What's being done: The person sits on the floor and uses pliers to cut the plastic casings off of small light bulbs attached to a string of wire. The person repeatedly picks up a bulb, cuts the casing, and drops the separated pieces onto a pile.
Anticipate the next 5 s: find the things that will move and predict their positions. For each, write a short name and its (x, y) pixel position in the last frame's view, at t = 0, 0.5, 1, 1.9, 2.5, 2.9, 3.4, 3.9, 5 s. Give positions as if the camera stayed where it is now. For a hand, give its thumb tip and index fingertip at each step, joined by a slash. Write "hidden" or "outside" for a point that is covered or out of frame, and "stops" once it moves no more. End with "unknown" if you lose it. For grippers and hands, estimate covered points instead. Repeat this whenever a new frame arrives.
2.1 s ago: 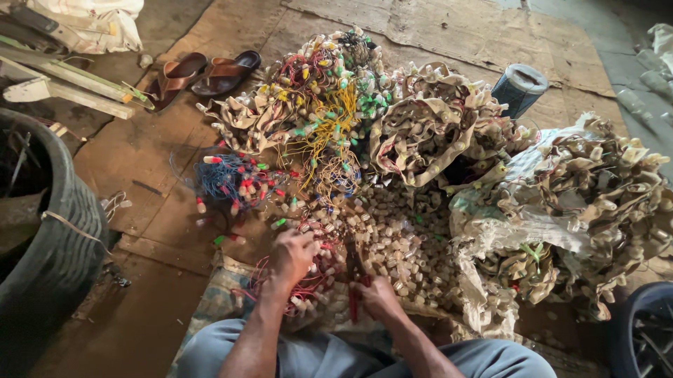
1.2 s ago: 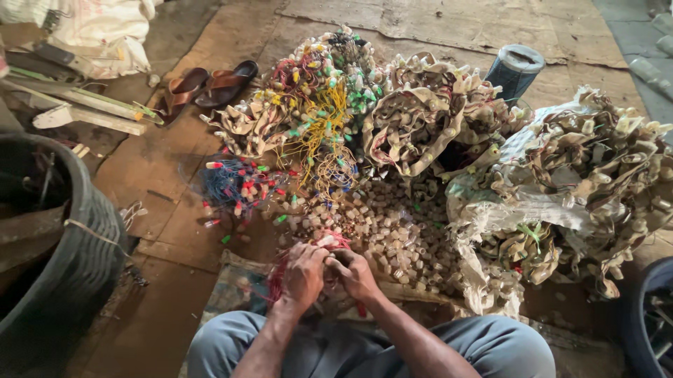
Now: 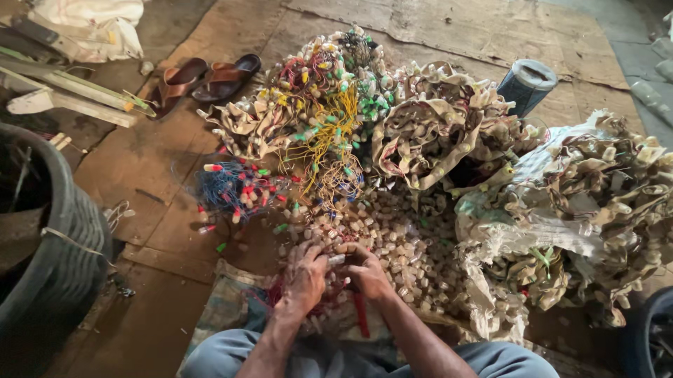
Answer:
red-handled pliers: (359, 297) (359, 297) (359, 297) (359, 297) (359, 297) (362, 295) (363, 288) (350, 281) (355, 280)
left hand: (326, 267)/(326, 260) (326, 265)/(327, 259) (312, 258)/(316, 247) (320, 274)/(322, 256) (319, 269)/(323, 258) (320, 261)/(319, 256) (321, 255)/(319, 246) (316, 241)/(314, 237) (318, 246)/(318, 241)
right hand: (341, 262)/(336, 256) (349, 258)/(351, 243) (340, 264)/(338, 259) (328, 261)/(326, 261) (334, 258)/(330, 256) (369, 303)/(372, 285) (359, 302)/(362, 315) (350, 302)/(349, 302) (350, 289)/(353, 300)

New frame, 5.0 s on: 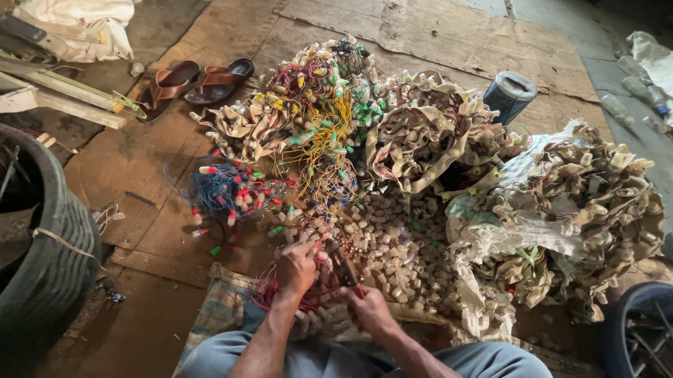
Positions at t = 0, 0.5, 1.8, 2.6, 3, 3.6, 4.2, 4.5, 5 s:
red-handled pliers: (349, 280) (359, 274) (359, 292) (359, 292) (359, 292) (348, 288) (349, 286) (350, 286) (374, 270)
left hand: (314, 246)/(314, 242) (307, 254)/(306, 245) (342, 272)/(339, 265) (338, 270)/(340, 261) (328, 255)/(328, 254) (318, 245)/(317, 241) (320, 251)/(322, 247) (319, 253)/(321, 249) (326, 250)/(326, 234)
right hand: (345, 289)/(348, 300) (357, 287)/(359, 291) (362, 261)/(364, 252) (357, 264)/(351, 262) (364, 302)/(371, 300) (357, 316)/(351, 304) (353, 313)/(351, 298) (353, 305)/(354, 292) (368, 278)/(369, 283)

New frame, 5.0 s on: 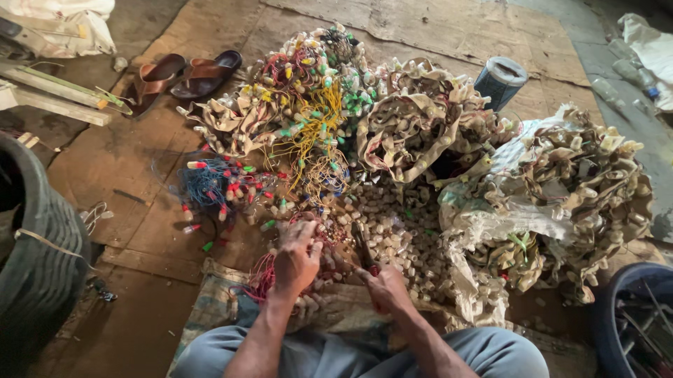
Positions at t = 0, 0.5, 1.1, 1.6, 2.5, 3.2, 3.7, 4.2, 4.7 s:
red-handled pliers: (367, 262) (355, 291) (360, 296) (360, 296) (360, 296) (343, 275) (336, 276) (339, 272) (357, 271)
left hand: (318, 244)/(317, 229) (327, 260)/(329, 253) (331, 271)/(337, 259) (330, 267)/(333, 259) (331, 254)/(332, 251) (306, 234)/(306, 228) (309, 239)/(310, 228) (307, 246)/(312, 232) (329, 250)/(328, 241)
right hand: (361, 271)/(363, 276) (353, 286)/(361, 289) (350, 259)/(345, 262) (360, 258)/(367, 240) (368, 282)/(371, 280) (349, 302)/(342, 288) (341, 303)/(338, 288) (333, 286)/(334, 282) (353, 278)/(354, 283)

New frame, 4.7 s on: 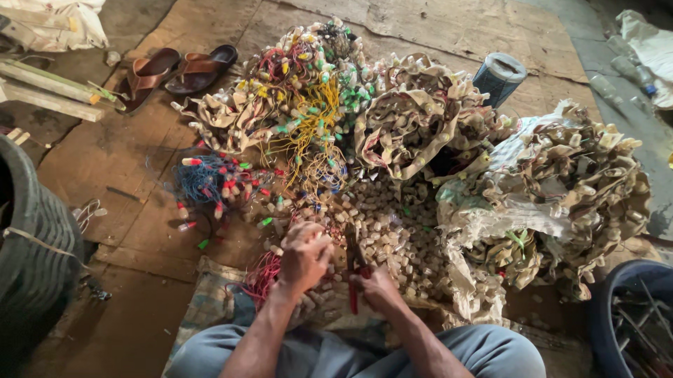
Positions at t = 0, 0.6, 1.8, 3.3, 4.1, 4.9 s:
red-handled pliers: (355, 268) (356, 280) (355, 284) (355, 284) (352, 275) (338, 280)
left hand: (327, 248)/(326, 238) (327, 276)/(319, 276) (331, 271)/(328, 268) (332, 265)/(329, 260) (322, 248)/(321, 247) (313, 244)/(313, 238)
right hand: (351, 275)/(352, 280) (351, 281)/(346, 278) (350, 264)/(345, 257) (356, 250)/(351, 258) (354, 284)/(355, 285) (349, 312)/(341, 297)

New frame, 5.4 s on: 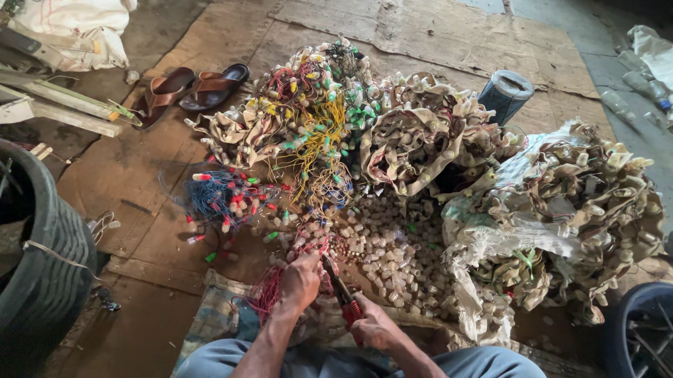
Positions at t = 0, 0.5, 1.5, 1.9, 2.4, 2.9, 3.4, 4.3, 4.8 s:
red-handled pliers: (343, 295) (345, 289) (360, 294) stops
left hand: (318, 263)/(319, 260) (318, 261)/(320, 255) (330, 285)/(331, 278) (332, 289)/(335, 279) (340, 288)/(339, 282) (331, 285)/(330, 284) (333, 283)/(331, 284) (332, 295)/(339, 268) (339, 282)/(338, 278)
right hand: (351, 327)/(347, 310) (343, 307)/(348, 311) (353, 295)/(359, 289) (347, 279)/(343, 281) (352, 268)/(348, 283) (348, 276)/(346, 278) (360, 280)/(353, 267) (341, 282)/(340, 277) (348, 272)/(343, 277)

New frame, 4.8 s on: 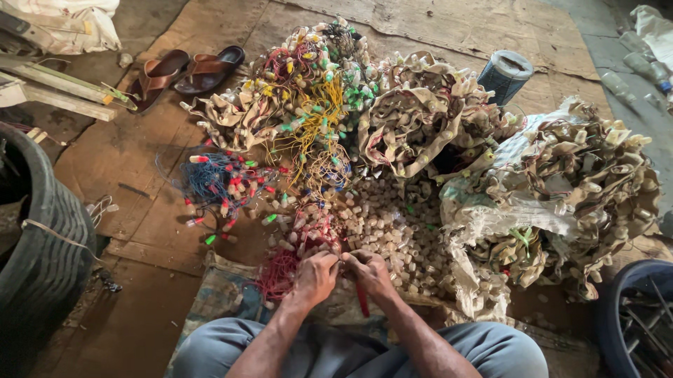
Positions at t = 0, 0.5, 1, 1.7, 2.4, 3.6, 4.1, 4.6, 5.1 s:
red-handled pliers: (360, 278) (359, 278) (357, 264) (341, 276) (340, 269) hidden (353, 285) stops
left hand: (338, 263)/(337, 259) (324, 247)/(324, 247) (315, 241)/(315, 236) (314, 242)/(312, 236) (315, 241)/(314, 235) (320, 270)/(324, 267) (329, 264)/(329, 255) (326, 267)/(329, 265) (322, 268)/(326, 265)
right hand: (347, 253)/(342, 258) (362, 293)/(371, 288) (354, 284)/(350, 281) (347, 303)/(345, 294) (340, 284)/(343, 287) (326, 286)/(325, 271) (338, 262)/(335, 261) (343, 255)/(339, 260) (338, 262)/(338, 258)

